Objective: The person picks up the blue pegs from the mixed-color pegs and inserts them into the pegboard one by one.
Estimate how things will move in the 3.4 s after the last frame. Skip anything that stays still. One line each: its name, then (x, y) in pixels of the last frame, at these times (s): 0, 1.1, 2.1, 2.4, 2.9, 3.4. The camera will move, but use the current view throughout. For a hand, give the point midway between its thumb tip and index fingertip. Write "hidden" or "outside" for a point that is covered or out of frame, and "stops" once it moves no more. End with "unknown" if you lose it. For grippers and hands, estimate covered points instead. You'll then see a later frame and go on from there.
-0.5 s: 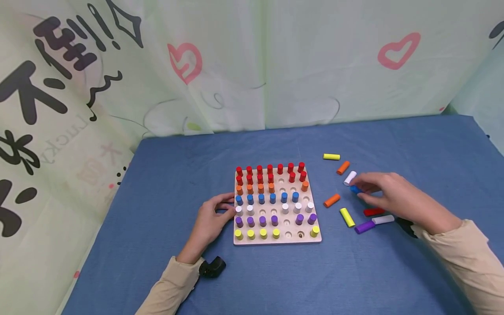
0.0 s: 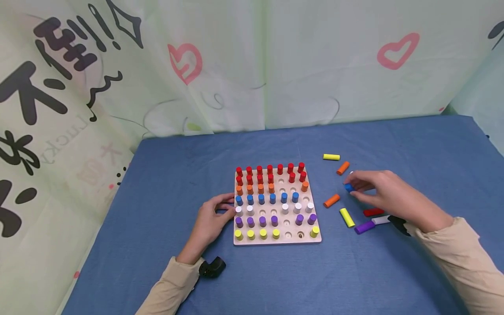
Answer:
blue cylindrical peg: (349, 187) (329, 182) (315, 187) (311, 191) (308, 195) (306, 196)
right hand: (352, 190) (333, 186) (319, 190) (316, 194) (313, 196) (313, 197)

